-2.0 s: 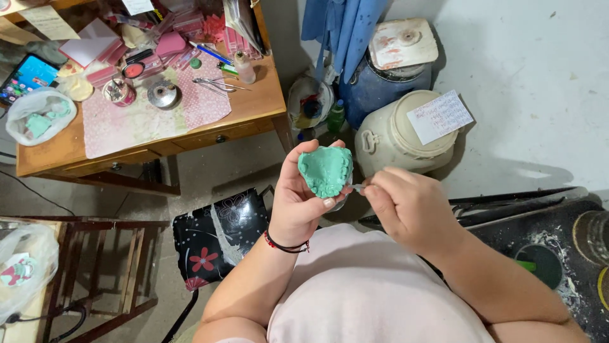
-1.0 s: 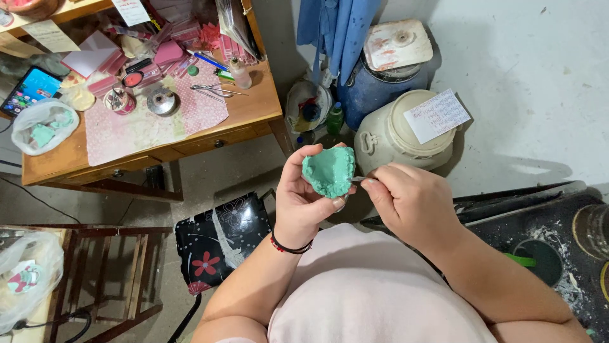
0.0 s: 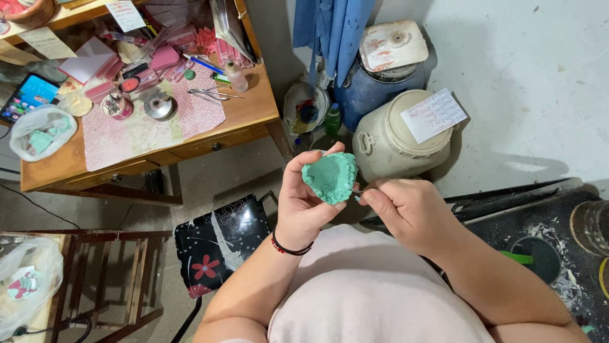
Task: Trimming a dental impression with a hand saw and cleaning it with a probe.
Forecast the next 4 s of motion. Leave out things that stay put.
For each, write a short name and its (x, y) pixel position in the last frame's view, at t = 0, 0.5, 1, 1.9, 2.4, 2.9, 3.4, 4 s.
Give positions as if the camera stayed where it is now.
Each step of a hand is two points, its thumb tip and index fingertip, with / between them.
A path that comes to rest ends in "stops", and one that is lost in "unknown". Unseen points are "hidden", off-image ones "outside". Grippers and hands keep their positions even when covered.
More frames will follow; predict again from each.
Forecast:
green dental cast: (330, 177) (340, 187) (343, 184) (344, 188) (335, 181) (339, 181) (342, 178) (340, 176)
flat metal probe: (359, 192) (368, 201) (368, 192) (371, 203) (375, 186) (370, 188) (372, 182) (369, 193)
left hand: (346, 204)/(319, 154) (351, 210)/(332, 167) (353, 204)/(337, 165) (356, 210)/(338, 167) (351, 208)/(328, 157) (352, 209)/(331, 159) (355, 202)/(333, 160) (349, 205)/(332, 151)
right hand: (368, 186)/(396, 213) (378, 190)/(398, 219) (377, 187)/(401, 210) (378, 189)/(395, 219) (386, 184)/(391, 201) (384, 185)/(396, 205) (382, 182)/(386, 186) (381, 188)/(394, 218)

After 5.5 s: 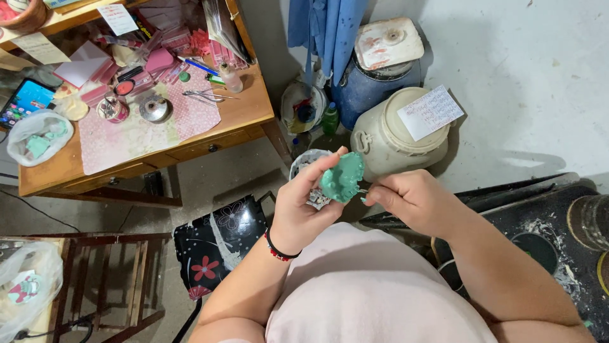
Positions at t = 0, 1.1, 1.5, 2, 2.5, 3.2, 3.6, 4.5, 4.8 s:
green dental cast: (343, 177) (345, 180) (342, 180) (302, 177) (296, 202) (288, 202) (282, 208) (279, 216) (279, 215)
flat metal probe: (364, 191) (367, 191) (365, 182) (366, 156) (349, 139) (338, 137) (337, 136) (334, 121) (334, 121)
left hand: (346, 195)/(339, 156) (351, 203)/(339, 160) (353, 202)/(332, 159) (316, 198)/(290, 160) (308, 219)/(287, 187) (298, 220)/(279, 190) (293, 225)/(273, 196) (291, 232)/(270, 203) (291, 232)/(270, 203)
right hand: (368, 182)/(391, 211) (368, 181)/(392, 204) (372, 179)/(383, 197) (372, 160)/(364, 156) (354, 140)/(350, 142) (336, 140)/(345, 137) (332, 142)/(337, 138) (333, 138)/(333, 133) (334, 136)/(332, 134)

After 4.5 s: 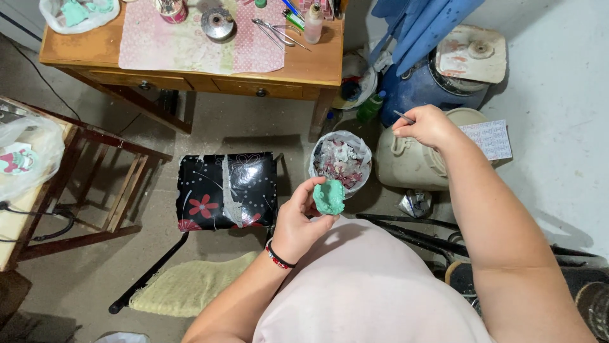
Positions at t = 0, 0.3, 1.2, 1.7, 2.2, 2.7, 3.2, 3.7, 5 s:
green dental cast: (329, 197) (329, 197) (300, 132) (286, 76) (410, 91) outside outside outside hidden
flat metal probe: (403, 117) (403, 117) (345, 96) (298, 55) (311, 60) stops
left hand: (336, 218)/(323, 180) (336, 218)/(324, 181) (316, 160)/(287, 117) (308, 115)/(278, 67) (387, 137)/(403, 72) outside/(591, 335) outside outside (312, 312)/(308, 281)
right hand: (395, 135)/(397, 129) (397, 133)/(395, 130) (351, 103)/(347, 94) (309, 68)/(302, 59) (430, 136)/(448, 111) outside outside outside (390, 309)/(384, 286)

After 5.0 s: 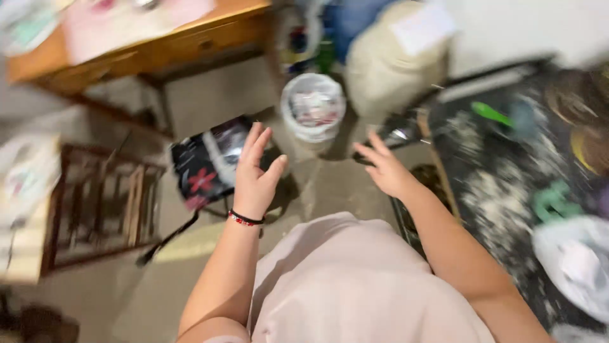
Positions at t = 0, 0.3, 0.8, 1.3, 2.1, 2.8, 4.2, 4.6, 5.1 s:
yellowish-beige towel: (190, 248) (190, 248) (201, 242) (119, 267) (258, 279) hidden (158, 196) stops
small metal-frame hand saw: (432, 130) (432, 130) (432, 130) (432, 130) (432, 130) (432, 130) (436, 134) (399, 122) (297, 58)
left hand: (282, 158)/(267, 129) (130, 250)/(100, 254) (188, 253)/(193, 258) (183, 262)/(185, 241) (235, 251)/(241, 219) unknown
right hand: (372, 167)/(357, 145) (316, 191)/(303, 167) (224, 250)/(218, 241) (189, 233)/(190, 224) (228, 283)/(224, 231) (204, 303)/(183, 305) (441, 150)/(448, 164) (413, 134)/(419, 144) (307, 58)/(318, 62)

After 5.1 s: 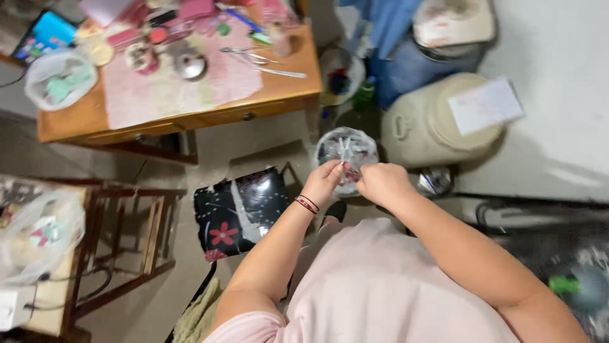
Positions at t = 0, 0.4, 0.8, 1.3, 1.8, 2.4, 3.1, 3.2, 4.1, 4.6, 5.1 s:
small metal-frame hand saw: (345, 157) (307, 124) (279, 121) (250, 133) hidden hidden hidden hidden hidden hidden hidden
wooden desk drawer: (247, 113) (247, 113) (250, 119) (250, 152) (244, 120) (240, 113) hidden hidden hidden hidden hidden
small green cap: (224, 30) (224, 30) (224, 30) (224, 30) (220, 31) (180, 60) hidden hidden hidden hidden hidden
left hand: (345, 168)/(350, 166) (283, 122)/(292, 118) (262, 132)/(254, 127) (264, 191)/(258, 187) (261, 142)/(252, 130) (272, 156)/(263, 137) (370, 160)/(382, 150) (398, 171)/(412, 164) (549, 311)/outside (546, 274)/outside outside
right hand: (361, 179)/(372, 182) (326, 149)/(337, 151) (307, 146)/(322, 146) (269, 132)/(271, 133) (229, 39)/(230, 35) (182, 65)/(182, 58) (478, 192)/(470, 199) (522, 251)/(512, 264) outside outside outside

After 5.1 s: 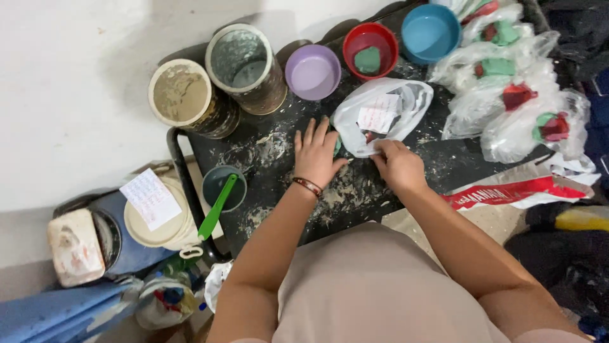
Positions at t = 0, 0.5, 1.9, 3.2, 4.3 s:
green horseshoe-shaped dental molds: (334, 144) (282, 133) (283, 151) hidden hidden
white plastic bag with a paper note: (382, 115) (382, 112) (386, 95) hidden hidden
left hand: (342, 160)/(334, 135) (291, 151)/(283, 135) (361, 124)/(358, 111) outside outside
right hand: (375, 158)/(378, 145) (382, 151)/(390, 148) (601, 307)/outside outside outside

